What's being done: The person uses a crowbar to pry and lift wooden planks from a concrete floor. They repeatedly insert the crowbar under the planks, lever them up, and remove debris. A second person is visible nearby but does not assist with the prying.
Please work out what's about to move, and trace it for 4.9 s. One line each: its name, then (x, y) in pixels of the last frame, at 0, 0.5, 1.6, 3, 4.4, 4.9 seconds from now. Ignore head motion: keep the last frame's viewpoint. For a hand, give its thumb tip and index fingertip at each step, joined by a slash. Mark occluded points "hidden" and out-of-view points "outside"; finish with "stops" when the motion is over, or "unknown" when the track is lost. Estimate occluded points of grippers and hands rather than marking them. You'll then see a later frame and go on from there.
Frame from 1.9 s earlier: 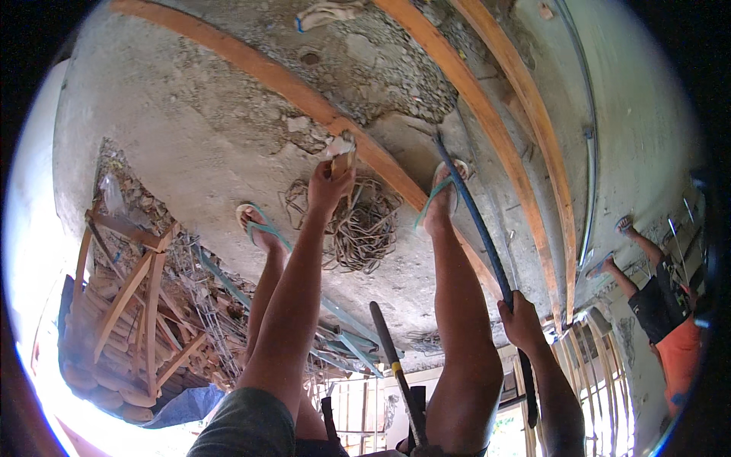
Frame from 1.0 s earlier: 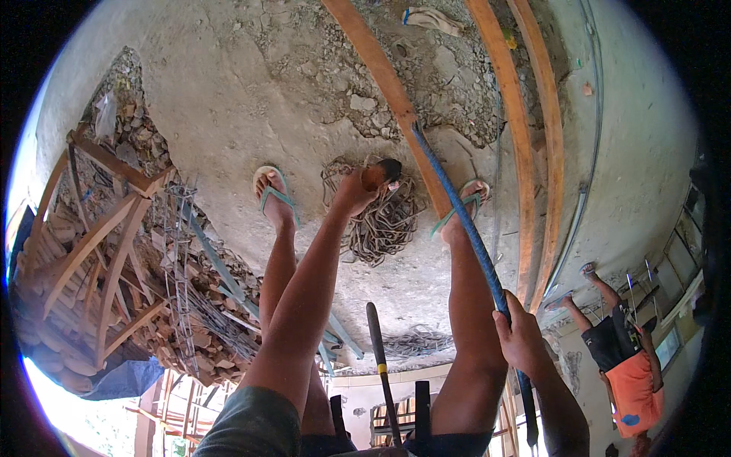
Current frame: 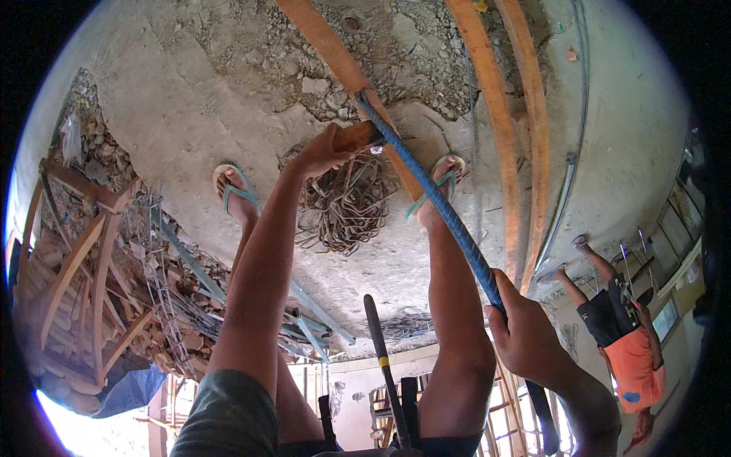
blue crowbar: (459, 231) (445, 203) (439, 200) (452, 200) (435, 292) (364, 1)
small wooden block with dark end: (356, 137) (381, 105) (371, 108) (375, 186) (75, 321) (116, 364)
left hand: (353, 156)/(341, 133) (368, 122)/(345, 115) (369, 133)/(345, 118) (370, 204)/(357, 219) (82, 348)/(111, 349) (111, 377)/(138, 378)
right hand: (490, 310)/(499, 273) (486, 274)/(494, 251) (482, 260)/(488, 265) (478, 273)/(482, 279) (446, 366)/(467, 340) (423, 61)/(460, 107)

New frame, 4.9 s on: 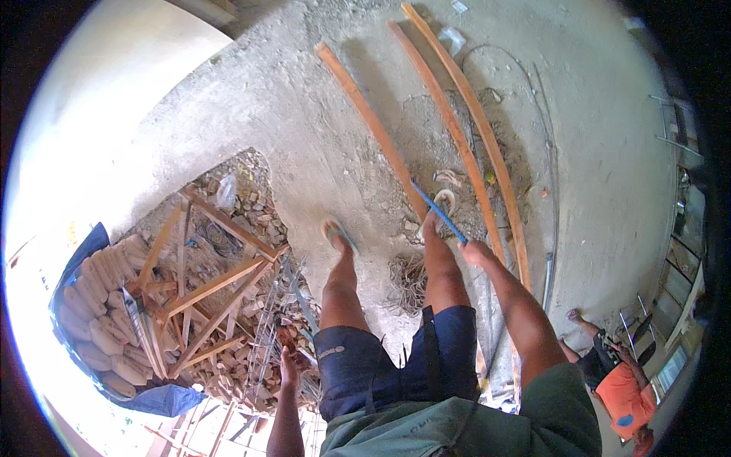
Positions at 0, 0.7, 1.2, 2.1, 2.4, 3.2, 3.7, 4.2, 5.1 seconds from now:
blue crowbar: (445, 219) (449, 197) (450, 197) (441, 228) (437, 226) (461, 245) (435, 309) (362, 351) (304, 140)
small wooden block with dark end: (286, 340) (285, 269) (374, 210) (409, 175) (407, 175) (314, 245) (264, 227) (296, 185) (296, 122)
long wooden plank: (417, 203) (417, 203) (417, 203) (417, 203) (417, 203) (417, 203) (417, 203) (417, 203) (407, 183)
left hand: (280, 347)/(297, 352) (281, 280)/(289, 286) (372, 224)/(360, 219) (404, 187)/(392, 179) (401, 190)/(391, 179) (312, 255)/(304, 267) (252, 231)/(245, 240) (288, 195)/(303, 222) (289, 134)/(304, 148)
right hand: (458, 244)/(467, 253) (469, 212)/(482, 224) (479, 220)/(490, 229) (462, 267)/(470, 272) (462, 262)/(466, 266) (460, 247)/(464, 258) (426, 323)/(424, 329) (347, 356)/(347, 355) (394, 163)/(403, 157)

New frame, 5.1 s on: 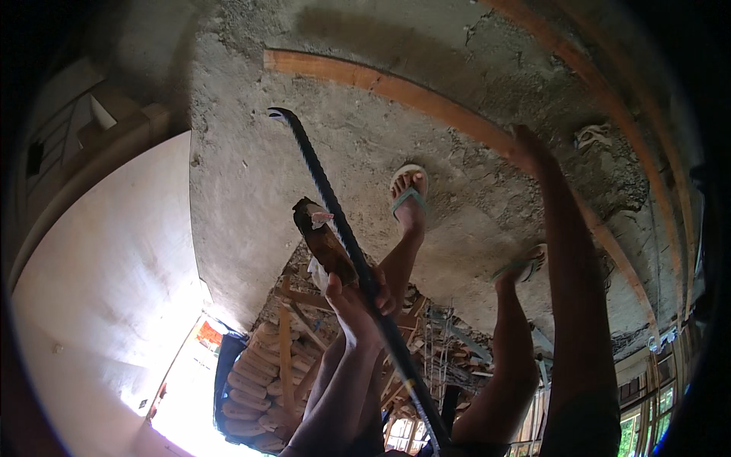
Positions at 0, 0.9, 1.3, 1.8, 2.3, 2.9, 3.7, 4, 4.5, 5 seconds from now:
blue crowbar: (360, 265) (373, 268) (390, 276) (458, 264) (484, 199) (513, 168) (504, 135) (581, 207) (588, 235) (497, 191)
small wooden block with dark end: (323, 242) (338, 246) (353, 238) (301, 270) (367, 252) (427, 85) (441, 100) (461, 218) (366, 236) (374, 241)
left hand: (328, 273)/(368, 281) (338, 274)/(376, 282) (359, 270)/(394, 267) (294, 296)/(336, 297) (368, 279)/(377, 281) (431, 108)/(410, 109) (450, 128)/(423, 118) (454, 235)/(438, 237) (370, 257)/(364, 261) (381, 268)/(371, 261)
right hand: (507, 148)/(512, 130) (511, 146)/(524, 133) (410, 297)/(404, 288) (456, 290)/(468, 279) (494, 236)/(508, 229) (556, 232)/(559, 210) (573, 207)/(576, 213) (589, 257)/(597, 265) (592, 287)/(606, 289) (507, 246)/(526, 241)

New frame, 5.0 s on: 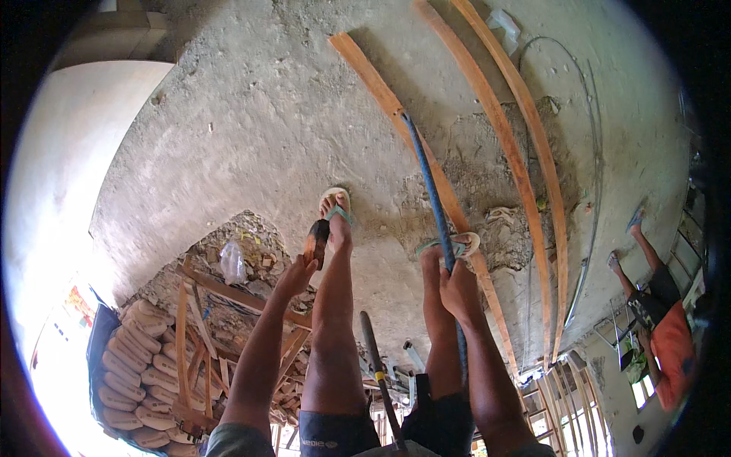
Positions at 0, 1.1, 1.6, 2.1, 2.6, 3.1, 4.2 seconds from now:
blue crowbar: (443, 234) (439, 249) (433, 252) (421, 256) (418, 255) (456, 235) (437, 202)
small wooden block with dark end: (316, 243) (353, 249) (372, 249) (368, 244) (363, 243) (412, 132) (412, 131)
left hand: (321, 268)/(306, 260) (349, 268)/(333, 260) (368, 269)/(350, 259) (364, 262)/(346, 240) (360, 262)/(342, 246) (399, 136)/(392, 142) (442, 241)/(441, 234)
right hand: (442, 269)/(453, 269) (434, 269)/(444, 271) (427, 265)/(437, 260) (417, 268)/(424, 267) (410, 274)/(421, 270) (463, 273)/(463, 273) (463, 287)/(470, 296)

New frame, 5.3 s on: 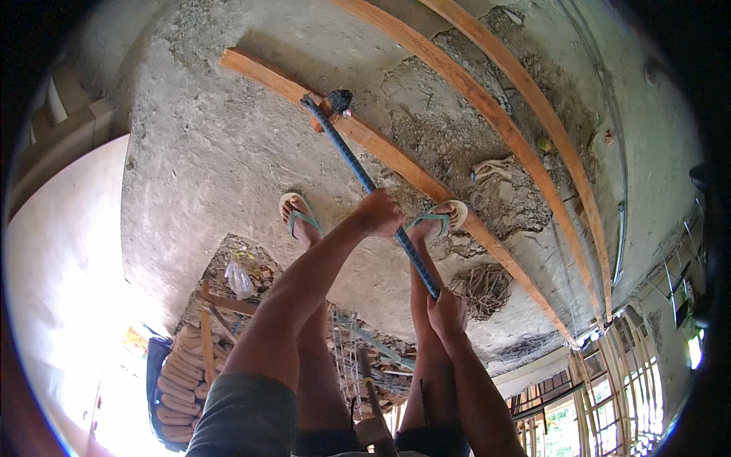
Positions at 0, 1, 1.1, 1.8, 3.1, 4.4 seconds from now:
blue crowbar: (377, 199) (386, 169) (387, 171) (465, 243) (531, 414) (569, 351)
small wooden block with dark end: (330, 110) (330, 110) (330, 110) (318, 102) (552, 405) (569, 371)
long wooden plank: (440, 194) (440, 194) (440, 194) (440, 194) (440, 194) (534, 309)
left hand: (390, 227)/(388, 222) (418, 197)/(416, 195) (421, 201)/(420, 199) (325, 120)/(307, 113) (547, 405)/(534, 401) (563, 376)/(559, 366)
right hand: (430, 295)/(439, 298) (455, 241)/(461, 236) (459, 240)/(463, 238) (486, 326)/(489, 330) (481, 448)/(470, 441) (549, 313)/(543, 315)

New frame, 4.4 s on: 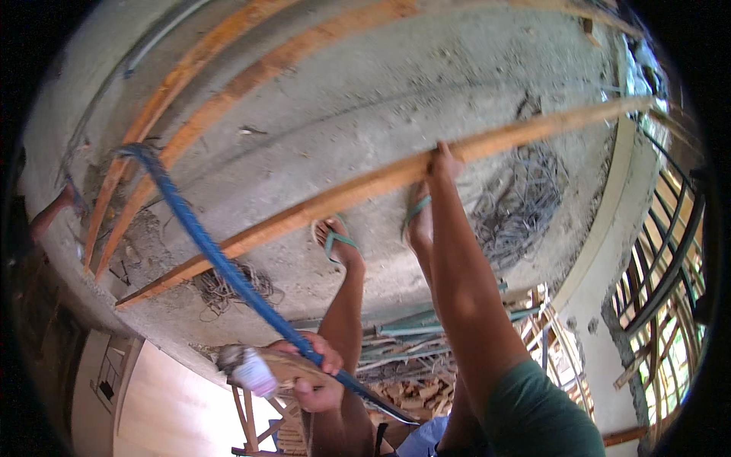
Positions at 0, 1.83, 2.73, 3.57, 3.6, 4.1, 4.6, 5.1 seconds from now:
blue crowbar: (254, 299) (260, 301) (266, 313) (268, 322) (268, 325) (266, 325) (255, 342) (265, 336)
small wooden block with dark end: (272, 369) (258, 351) (249, 346) (253, 351) (253, 353) (260, 364) (251, 376) (247, 362)
long wooden plank: (383, 181) (354, 196) (357, 160) (385, 161) (388, 162) (362, 145) (343, 164) (362, 173)
left hand: (300, 383)/(287, 347) (281, 366)/(285, 340) (257, 359)/(271, 334) (262, 356)/(275, 337) (262, 356)/(275, 337) (275, 374)/(284, 352) (260, 385)/(269, 359) (247, 367)/(263, 346)
right hand: (439, 139)/(447, 150) (430, 147)/(435, 155) (381, 153)/(379, 137) (446, 119)/(437, 129) (459, 120)/(448, 126) (437, 119)/(408, 107) (246, 235)/(256, 229) (411, 157)/(406, 181)

